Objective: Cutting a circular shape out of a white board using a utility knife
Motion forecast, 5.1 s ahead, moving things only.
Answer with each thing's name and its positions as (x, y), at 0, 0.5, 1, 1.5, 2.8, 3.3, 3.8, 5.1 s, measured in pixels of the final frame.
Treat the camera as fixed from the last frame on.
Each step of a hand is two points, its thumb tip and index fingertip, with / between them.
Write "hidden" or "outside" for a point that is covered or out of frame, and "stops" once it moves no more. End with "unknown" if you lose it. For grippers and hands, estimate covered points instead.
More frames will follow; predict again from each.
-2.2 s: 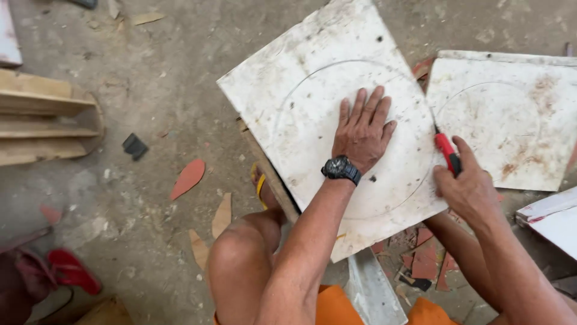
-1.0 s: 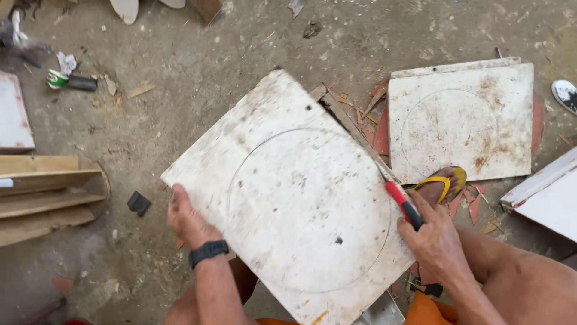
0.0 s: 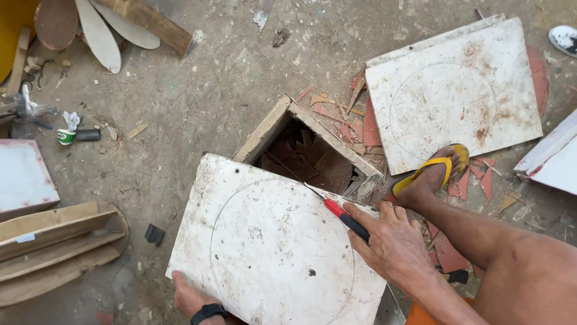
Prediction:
white board with drawn circle: (275, 246) (287, 217) (289, 181) (296, 198) (266, 193) stops
red and black handled saw knife: (335, 209) (342, 176) (356, 163) (360, 171) (337, 210) (343, 215) (348, 211) (343, 203)
left hand: (173, 271)/(179, 287) (178, 230)/(188, 233) (187, 207)/(193, 213) (187, 219)/(193, 228) (287, 287)/(283, 276) outside outside (282, 227)/(277, 209)
right hand: (350, 236)/(348, 204) (354, 199)/(354, 177) (365, 189)/(370, 164) (369, 198)/(369, 176) (355, 242)/(338, 209) (363, 245)/(342, 209) (368, 241)/(346, 204) (365, 236)/(347, 202)

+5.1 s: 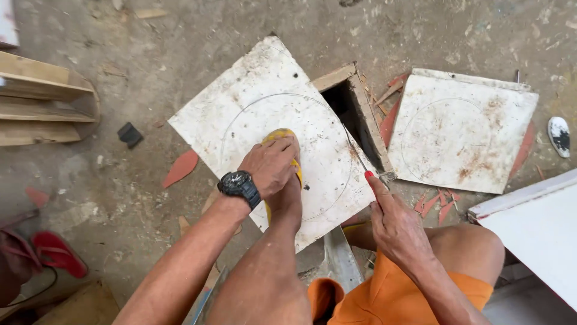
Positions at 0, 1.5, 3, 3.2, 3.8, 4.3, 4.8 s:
red and black handled saw knife: (368, 173) (352, 146) (356, 159) (368, 177) (368, 175) (344, 137) (342, 131)
left hand: (298, 170)/(298, 153) (310, 162)/(304, 154) (308, 160)/(301, 151) (307, 161)/(302, 156) (296, 159)/(298, 159) (305, 160)/(301, 157) (306, 163)/(303, 158)
right hand: (375, 206)/(371, 174) (358, 168)/(350, 144) (360, 182)/(354, 153) (368, 196)/(362, 161) (377, 201)/(367, 170) (346, 153)/(345, 132) (345, 146)/(344, 129)

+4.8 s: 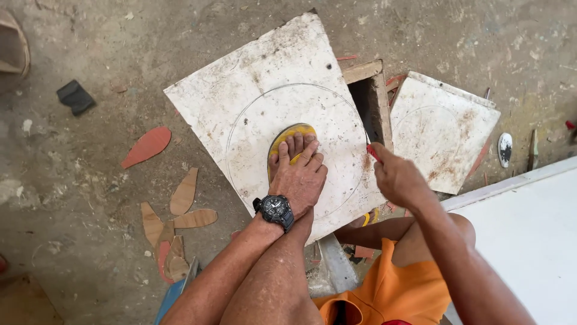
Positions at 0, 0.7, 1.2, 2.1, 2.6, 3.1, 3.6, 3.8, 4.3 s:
red and black handled saw knife: (371, 150) (412, 214) (372, 156) (377, 165) (378, 164) (396, 192) (374, 156) (374, 160) (381, 169)
right hand: (377, 167)/(371, 148) (424, 246)/(413, 207) (376, 175)/(369, 153) (380, 185)/(374, 159) (388, 185)/(378, 163) (408, 214)/(399, 183) (377, 174)/(370, 152) (382, 186)/(374, 160) (390, 192)/(382, 167)

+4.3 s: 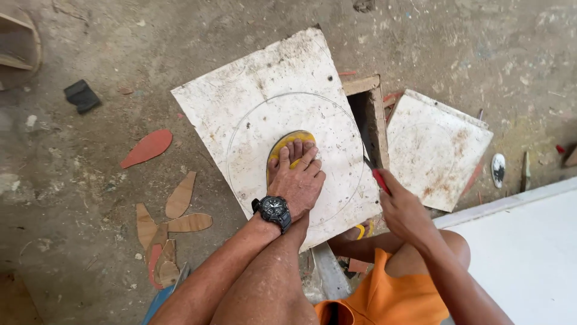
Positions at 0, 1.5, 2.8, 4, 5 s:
red and black handled saw knife: (377, 174) (382, 183) (395, 205) (374, 171) (394, 202)
left hand: (318, 179)/(315, 175) (319, 184)/(318, 179) (232, 91)/(202, 83) (230, 94)/(202, 88) (224, 86)/(201, 82)
right hand: (385, 197)/(378, 172) (388, 208)/(382, 182) (403, 228)/(394, 201) (375, 186)/(371, 165) (398, 231)/(391, 195)

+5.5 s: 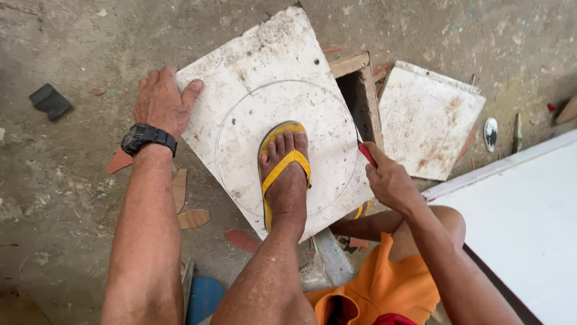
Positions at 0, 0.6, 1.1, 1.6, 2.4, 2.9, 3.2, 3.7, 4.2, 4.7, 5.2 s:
red and black handled saw knife: (363, 149) (407, 213) (372, 164) (361, 151) (363, 154) (401, 202) (360, 148) (404, 208) (372, 165) (363, 150) (399, 203)
right hand: (365, 173)/(360, 149) (418, 240)/(408, 207) (377, 190)/(368, 160) (363, 170)/(359, 148) (368, 175)/(363, 151) (408, 229)/(398, 190) (365, 167)/(360, 146) (415, 240)/(404, 201) (383, 188)/(371, 163) (370, 172)/(363, 146) (404, 229)/(396, 191)

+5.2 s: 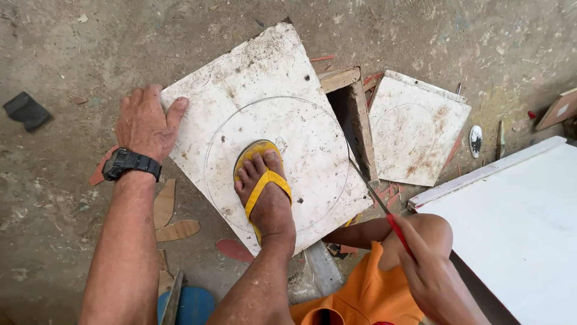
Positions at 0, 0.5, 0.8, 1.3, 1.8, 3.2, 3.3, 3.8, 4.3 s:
red and black handled saw knife: (390, 218) (359, 175) (358, 174) (360, 169) (360, 174) (372, 182) (360, 166) (356, 162) (398, 226)
left hand: (182, 95)/(158, 90) (183, 101)/(156, 90) (197, 120)/(152, 88) (202, 126)/(151, 88) (204, 125)/(154, 87) (197, 114)/(149, 93) (197, 114)/(151, 98) stops
right hand: (395, 245)/(387, 206) (366, 196)/(360, 168) (364, 198)/(358, 171) (365, 194)/(359, 168) (366, 199)/(360, 170) (381, 208)/(372, 185) (369, 189)/(359, 169) (362, 184)/(355, 160) (407, 255)/(396, 218)

